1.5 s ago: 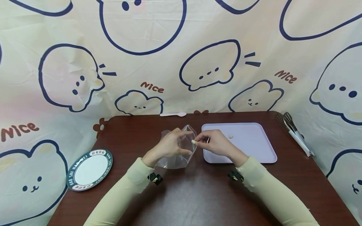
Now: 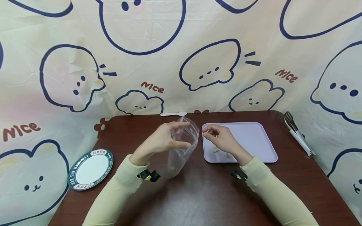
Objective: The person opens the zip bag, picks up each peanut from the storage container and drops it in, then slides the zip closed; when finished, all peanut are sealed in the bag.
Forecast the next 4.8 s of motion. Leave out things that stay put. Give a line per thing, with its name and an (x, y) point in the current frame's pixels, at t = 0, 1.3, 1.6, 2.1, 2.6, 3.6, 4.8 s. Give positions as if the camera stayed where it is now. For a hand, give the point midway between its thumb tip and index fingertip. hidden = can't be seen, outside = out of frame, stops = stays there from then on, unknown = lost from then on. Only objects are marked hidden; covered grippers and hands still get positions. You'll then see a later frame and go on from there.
peanut: (173, 168) (163, 165) (163, 166) stops
peanut: (215, 151) (215, 151) (214, 150) (215, 151) (209, 143) (199, 133) (169, 165)
right hand: (200, 133) (213, 150) (213, 151) (213, 152) (206, 145) (196, 135) (197, 133)

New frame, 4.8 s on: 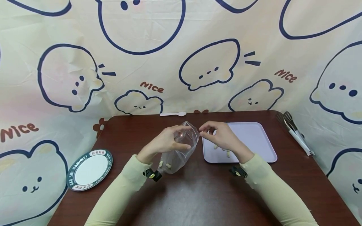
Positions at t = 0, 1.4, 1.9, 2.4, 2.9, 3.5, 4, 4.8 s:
peanut: (215, 148) (215, 146) (215, 146) (212, 139) (206, 135) (195, 133) (174, 159) (169, 162)
right hand: (197, 133) (212, 146) (212, 147) (208, 141) (203, 136) (193, 135) (191, 136) (204, 130)

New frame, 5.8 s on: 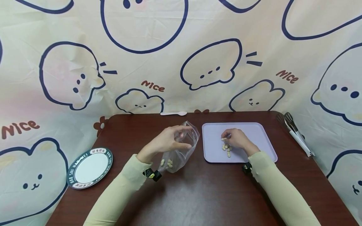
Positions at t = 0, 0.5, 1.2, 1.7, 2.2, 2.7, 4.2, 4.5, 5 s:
peanut: (223, 139) (223, 139) (219, 135) (210, 131) (200, 132) (193, 135) (170, 159) stops
right hand: (220, 139) (220, 140) (215, 137) (206, 133) (196, 133) (189, 136) (223, 130) (226, 134) (227, 136)

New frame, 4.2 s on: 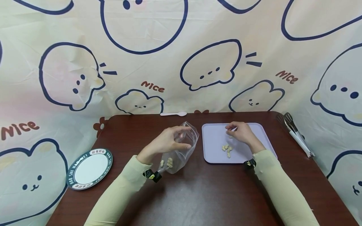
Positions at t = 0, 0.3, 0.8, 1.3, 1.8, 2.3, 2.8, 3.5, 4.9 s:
peanut: (231, 137) (231, 137) (230, 137) (228, 134) (219, 130) (203, 132) (195, 136) (170, 159) hidden
right hand: (223, 130) (226, 134) (226, 137) (224, 135) (214, 130) (199, 133) (191, 136) (197, 135) (222, 146)

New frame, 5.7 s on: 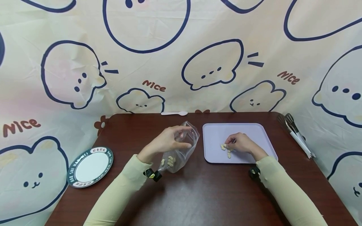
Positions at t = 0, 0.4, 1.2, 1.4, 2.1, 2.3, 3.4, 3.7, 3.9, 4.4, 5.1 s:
peanut: (225, 145) (223, 140) (202, 134) (199, 134) (175, 157) hidden hidden hidden hidden hidden hidden
peanut: (223, 148) (223, 148) (223, 148) (223, 148) (223, 148) (223, 148) (223, 148) (223, 149) (223, 148) (221, 146) (211, 136)
right hand: (223, 146) (220, 141) (200, 135) (196, 135) (192, 136) (197, 134) (220, 146) (219, 148) (219, 148) (219, 146) (208, 137)

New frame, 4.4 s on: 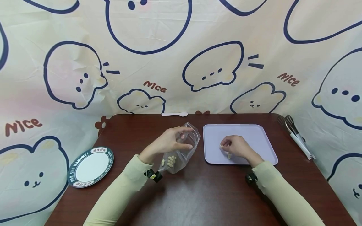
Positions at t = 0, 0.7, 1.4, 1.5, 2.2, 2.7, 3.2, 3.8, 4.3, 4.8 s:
peanut: (221, 147) (212, 136) (197, 135) (195, 136) (175, 162) hidden hidden hidden hidden hidden
peanut: (230, 151) (230, 151) (230, 151) (230, 151) (230, 151) (230, 151) (230, 151) (230, 151) (228, 151) (225, 145)
right hand: (219, 147) (209, 138) (195, 137) (194, 137) (200, 136) (215, 139) (225, 145) (228, 150) (226, 151) (222, 146)

